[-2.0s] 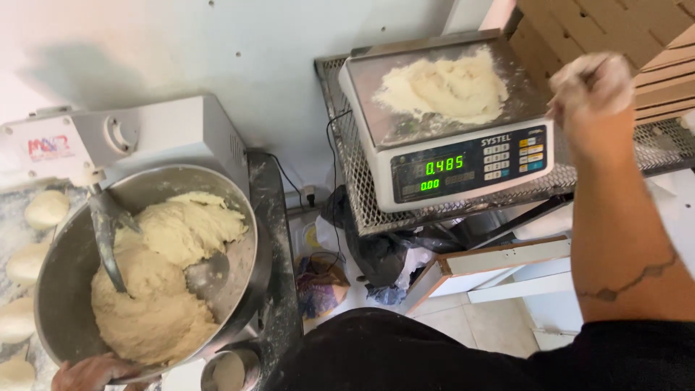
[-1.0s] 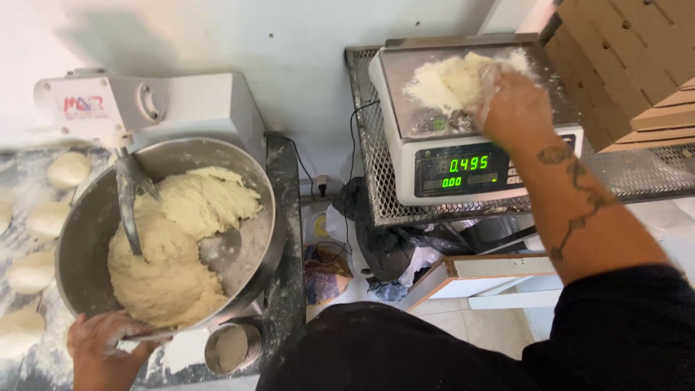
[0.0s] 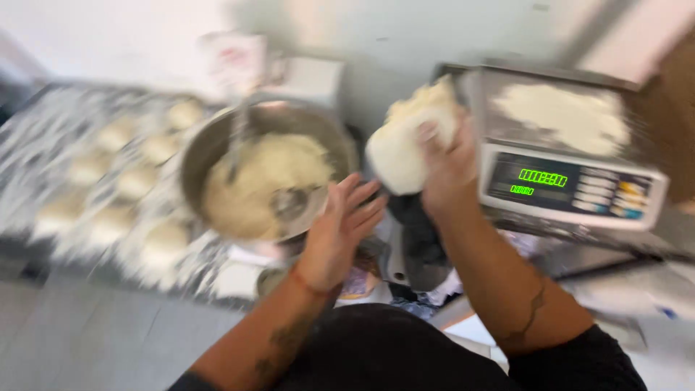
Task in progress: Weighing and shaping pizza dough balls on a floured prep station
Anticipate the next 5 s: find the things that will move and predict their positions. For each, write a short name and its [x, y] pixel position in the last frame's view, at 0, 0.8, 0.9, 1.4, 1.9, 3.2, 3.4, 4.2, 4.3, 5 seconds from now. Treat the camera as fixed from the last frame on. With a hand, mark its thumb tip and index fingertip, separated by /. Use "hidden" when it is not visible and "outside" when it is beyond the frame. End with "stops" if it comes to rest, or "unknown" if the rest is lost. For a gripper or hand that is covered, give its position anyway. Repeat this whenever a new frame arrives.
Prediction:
pizza dough ball: [410, 141] outside outside outside outside outside outside outside outside outside
left hand: [332, 189]/[358, 177] outside outside outside outside outside outside outside outside outside
right hand: [416, 114]/[445, 105] outside outside outside outside outside outside outside outside outside

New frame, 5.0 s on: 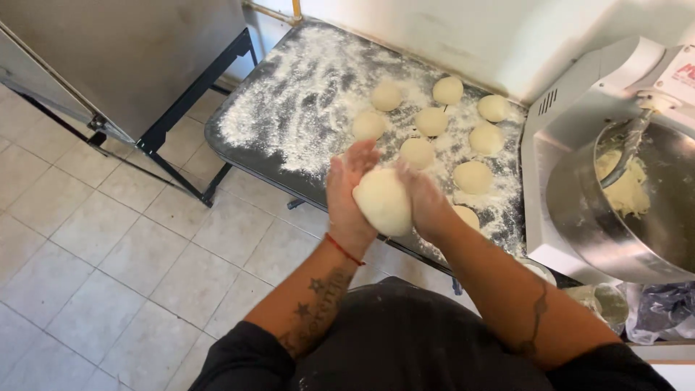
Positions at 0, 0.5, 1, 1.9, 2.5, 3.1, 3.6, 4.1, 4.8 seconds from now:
pizza dough ball: [383, 201] [423, 161] [431, 167] [398, 80] [402, 74] stops
left hand: [343, 157]/[371, 146] [399, 139]/[404, 142] [402, 122]/[433, 128] [407, 61]/[400, 70] [414, 66]/[404, 59] [407, 96]/[405, 99] [464, 181]/[461, 180] [530, 227]/[523, 225] outside
right hand: [398, 175]/[380, 175] [431, 144]/[431, 122] [458, 122]/[444, 112] [470, 194]/[464, 202] unknown

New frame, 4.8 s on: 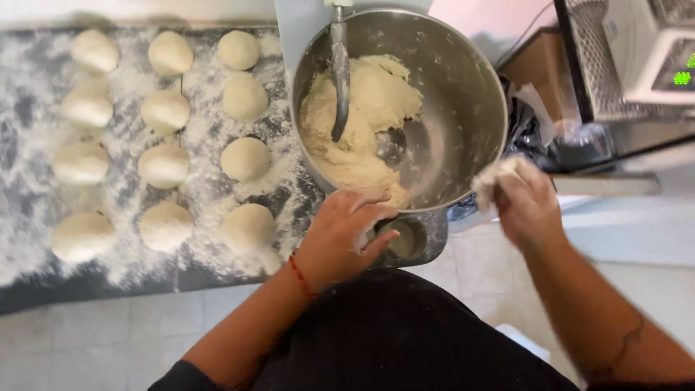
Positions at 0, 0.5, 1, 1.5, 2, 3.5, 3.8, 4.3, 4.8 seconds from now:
pizza dough ball: hidden hidden [399, 98] [405, 106] [412, 104] outside outside outside outside
left hand: [397, 233]/[392, 211] [404, 216]/[397, 209] [401, 211]/[396, 203] [397, 219]/[390, 207] [394, 220]/[388, 207] [405, 218]/[393, 206] [418, 215]/[398, 200] [408, 221]/[388, 216] [399, 226]/[379, 221]
right hand: [485, 173]/[486, 194] [397, 74]/[383, 54] [401, 85]/[399, 80] [408, 89]/[413, 85] [412, 101]/[415, 93] outside outside outside outside

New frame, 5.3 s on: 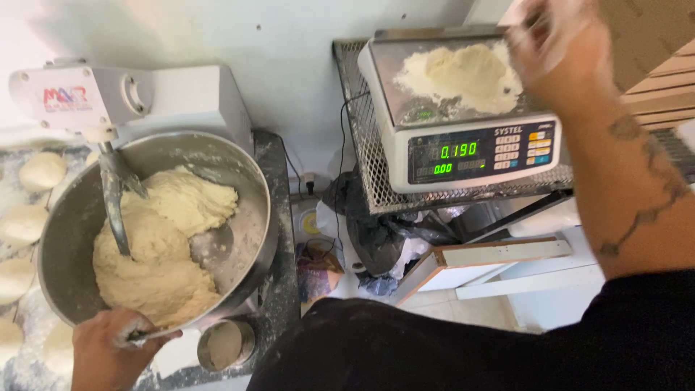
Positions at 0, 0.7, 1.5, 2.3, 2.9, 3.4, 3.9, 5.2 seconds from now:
torn chunk of dough: hidden hidden [234, 202] [186, 180] [471, 55] [470, 32] [475, 46] hidden
left hand: [177, 336]/[147, 336] [166, 328]/[140, 320] [148, 340]/[123, 334] [159, 336]/[141, 323] [163, 351]/[131, 350] [172, 337]/[138, 338] [173, 335]/[139, 336] [179, 335]/[143, 339]
right hand: [514, 26]/[531, 36] [229, 228]/[233, 223] [248, 208]/[235, 195] [213, 191]/[206, 188] [503, 53]/[494, 49] [482, 47]/[486, 38] [487, 46]/[502, 27] [514, 23]/[505, 35]

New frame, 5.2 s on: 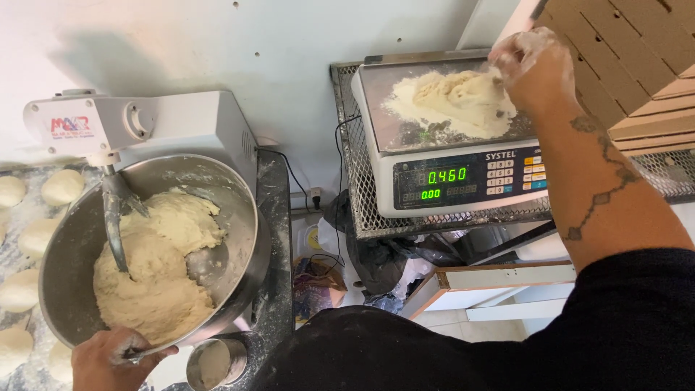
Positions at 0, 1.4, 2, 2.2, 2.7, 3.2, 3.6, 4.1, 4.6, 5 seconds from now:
small scrap of dough: hidden hidden [228, 227] [238, 232] [201, 220] [489, 65] [483, 69] hidden hidden hidden
left hand: [174, 351]/[140, 353] [181, 347]/[156, 341] [174, 346]/[156, 341] [152, 339]/[150, 347] [161, 351]/[142, 337] [171, 355]/[141, 356] [180, 348]/[150, 352] [181, 344]/[146, 354] [182, 340]/[147, 349] [185, 344]/[153, 348]
right hand: [504, 52]/[496, 63] [378, 88]/[376, 85] [237, 239]/[235, 223] [244, 243]/[241, 231] [215, 210]/[217, 210] [482, 72]/[512, 70] [504, 54]/[497, 52] [531, 43]/[544, 40] [451, 126]/[455, 96] [463, 91]/[468, 68]

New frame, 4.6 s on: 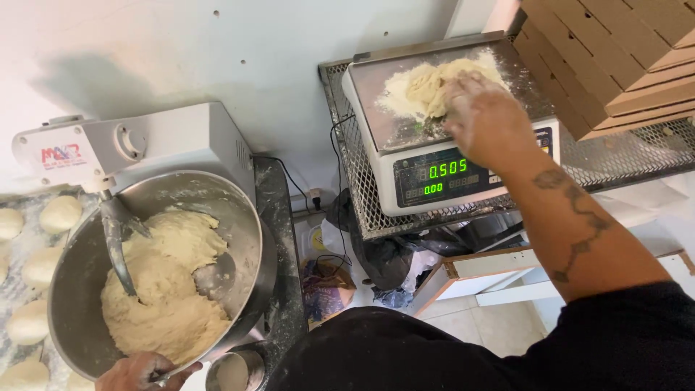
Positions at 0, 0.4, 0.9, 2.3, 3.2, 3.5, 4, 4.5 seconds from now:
pizza dough ball: [454, 85] [448, 82] [547, 52] outside outside outside outside outside
left hand: [197, 360]/[163, 372] [199, 364]/[169, 371] [257, 320]/[248, 315] outside outside outside outside outside
right hand: [443, 122]/[444, 92] [452, 85]/[454, 62] [575, 62]/[562, 25] outside outside outside outside outside

